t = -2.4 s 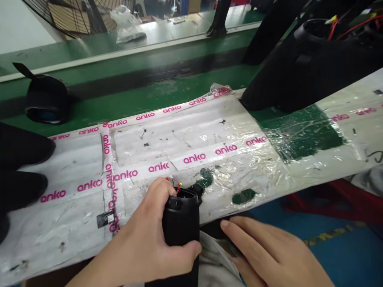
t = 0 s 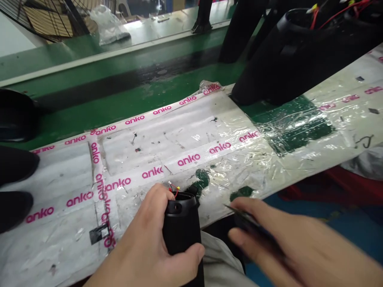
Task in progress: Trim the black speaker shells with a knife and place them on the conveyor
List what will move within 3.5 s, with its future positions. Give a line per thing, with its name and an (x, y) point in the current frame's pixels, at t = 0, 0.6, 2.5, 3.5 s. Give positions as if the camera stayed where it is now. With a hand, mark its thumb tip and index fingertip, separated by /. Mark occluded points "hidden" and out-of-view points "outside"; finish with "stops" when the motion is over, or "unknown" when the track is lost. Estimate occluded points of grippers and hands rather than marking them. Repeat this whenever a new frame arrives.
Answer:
blue utility knife: hidden (249, 248) hidden (212, 227)
black speaker shell: (183, 238) (203, 252) (173, 236) (169, 250)
left hand: (189, 239)/(177, 214) (211, 282)/(200, 211) (184, 272)/(174, 217) (184, 257)/(174, 214)

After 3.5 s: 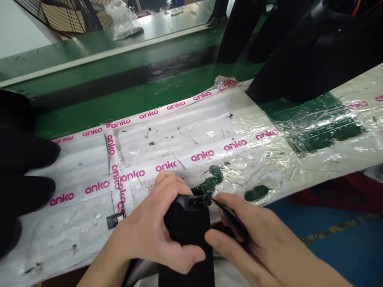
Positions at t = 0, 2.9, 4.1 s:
blue utility knife: (232, 221) hidden (217, 228)
black speaker shell: (239, 29) (186, 149) (193, 233)

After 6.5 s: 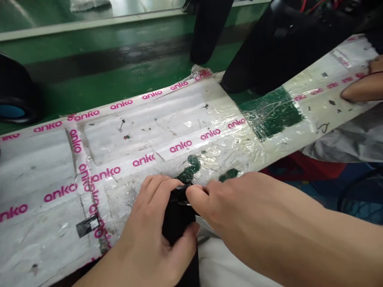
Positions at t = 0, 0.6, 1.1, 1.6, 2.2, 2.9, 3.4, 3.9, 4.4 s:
blue utility knife: (200, 195) (202, 205) (204, 214) (191, 210) (190, 211) (196, 206) (207, 213) (254, 216) (228, 232)
black speaker shell: (180, 227) (169, 235) (168, 230) (167, 227) (167, 227) (171, 225) (185, 242) (179, 238) (191, 246)
left hand: (183, 218)/(192, 195) (175, 216)/(173, 197) (171, 225)/(173, 202) (170, 229)/(171, 202) (171, 230)/(172, 204) (174, 222)/(180, 197) (190, 225)/(193, 204) (184, 222)/(184, 196) (215, 275)/(179, 210)

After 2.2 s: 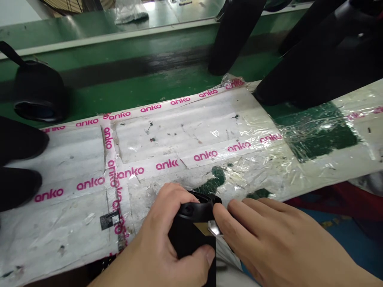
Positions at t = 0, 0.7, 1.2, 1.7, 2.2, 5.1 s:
blue utility knife: (217, 228) (224, 223) (239, 236) (303, 254) (263, 264) (251, 238)
black speaker shell: (193, 241) (198, 239) (213, 262) (207, 257) (220, 269) (189, 255)
left hand: (195, 245)/(201, 217) (199, 237)/(210, 212) (217, 244)/(224, 222) (210, 239)/(215, 212) outside/(212, 226) (201, 255)/(184, 216)
right hand: (248, 231)/(218, 219) (255, 242)/(229, 232) (285, 269)/(252, 261) (250, 253)/(247, 226) (252, 263)/(231, 239) (269, 235)/(244, 222)

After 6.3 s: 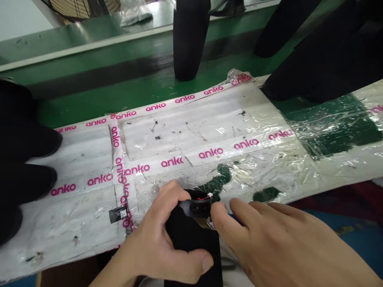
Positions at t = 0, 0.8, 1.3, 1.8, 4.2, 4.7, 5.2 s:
blue utility knife: (224, 222) (250, 237) (270, 250) (290, 258) hidden hidden (269, 252)
black speaker shell: (193, 243) (191, 254) (222, 253) (240, 254) hidden hidden hidden
black speaker shell: (190, 37) (190, 37) (190, 37) (190, 37) outside (162, 238) (193, 237)
left hand: (207, 261)/(191, 218) (202, 244)/(184, 211) (234, 249)/(216, 184) (263, 264)/(221, 189) (144, 2)/outside (135, 174)/(122, 125) (177, 226)/(166, 163)

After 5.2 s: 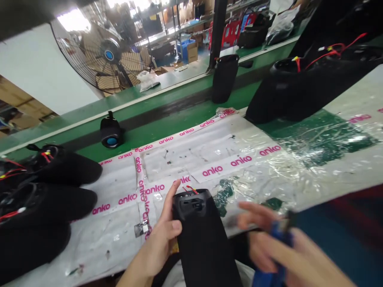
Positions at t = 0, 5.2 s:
blue utility knife: (274, 255) (238, 228)
black speaker shell: (203, 241) (203, 253)
left hand: (186, 218)/(177, 181) (209, 238)/(197, 203)
right hand: (245, 236)/(232, 211) (260, 236)/(220, 216)

